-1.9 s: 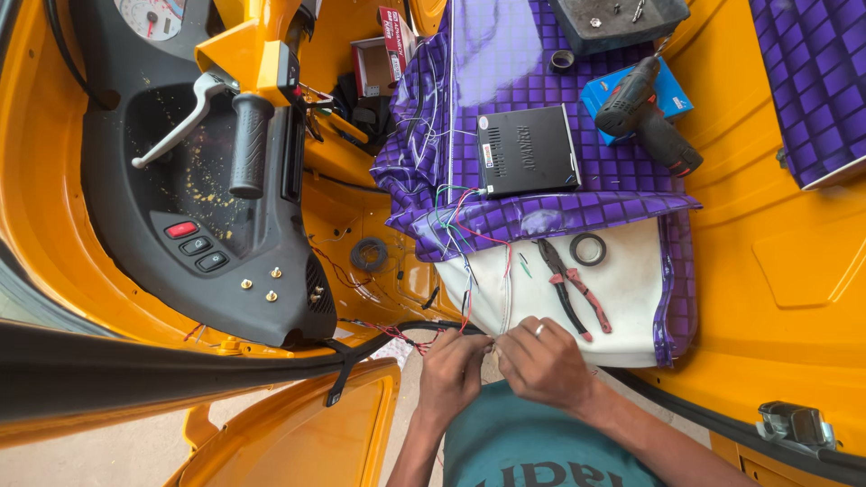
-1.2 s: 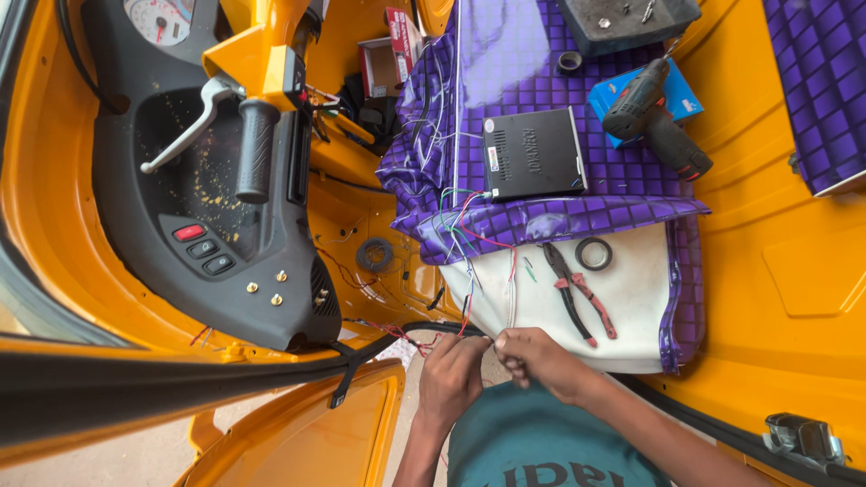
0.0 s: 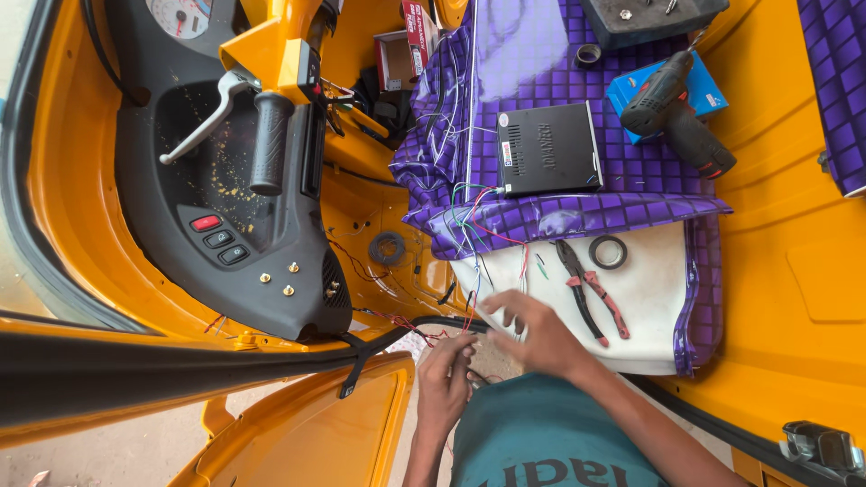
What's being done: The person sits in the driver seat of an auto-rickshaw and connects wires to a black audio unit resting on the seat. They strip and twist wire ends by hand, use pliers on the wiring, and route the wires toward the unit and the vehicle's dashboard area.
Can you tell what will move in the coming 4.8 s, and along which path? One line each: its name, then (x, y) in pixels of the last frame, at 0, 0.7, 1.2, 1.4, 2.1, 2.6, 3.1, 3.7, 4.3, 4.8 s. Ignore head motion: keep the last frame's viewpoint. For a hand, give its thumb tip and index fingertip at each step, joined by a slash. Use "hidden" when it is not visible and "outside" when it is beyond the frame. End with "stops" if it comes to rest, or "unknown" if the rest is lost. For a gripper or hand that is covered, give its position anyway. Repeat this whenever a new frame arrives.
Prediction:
bundle of thin multicoloured wires: (476, 295) (479, 303) (479, 304) (479, 304) (477, 283) (473, 286) (478, 278) (472, 283) stops
left hand: (465, 350)/(471, 339) (475, 371)/(488, 353) (479, 368)/(487, 358) (480, 371)/(489, 358) (465, 309)/(461, 303) (466, 318)/(458, 300) (458, 315)/(456, 296) (466, 318)/(450, 299) (466, 334)/(461, 334) (466, 336)/(459, 336)
right hand: (495, 332)/(490, 310) (494, 357)/(505, 372) (503, 380)/(507, 366) (500, 361)/(504, 378) (504, 318)/(493, 306) (477, 299)/(469, 296) (483, 303)/(474, 298) (473, 290)/(470, 288) (473, 287)/(456, 283) (468, 293)/(463, 291)

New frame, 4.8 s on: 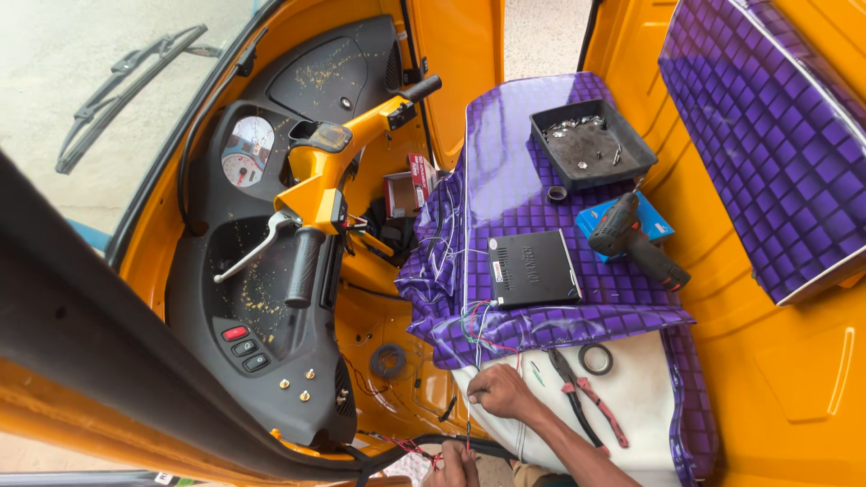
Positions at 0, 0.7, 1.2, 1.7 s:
bundle of thin multicoloured wires: (474, 390) (478, 383) (471, 387) (495, 372)
left hand: (470, 442)/(463, 442) (468, 447)/(460, 439) (462, 456)/(458, 435) (489, 433)/(487, 411)
right hand: (470, 396)/(465, 394) (477, 386)/(469, 385) (485, 396)/(470, 373) (482, 428)/(482, 425)

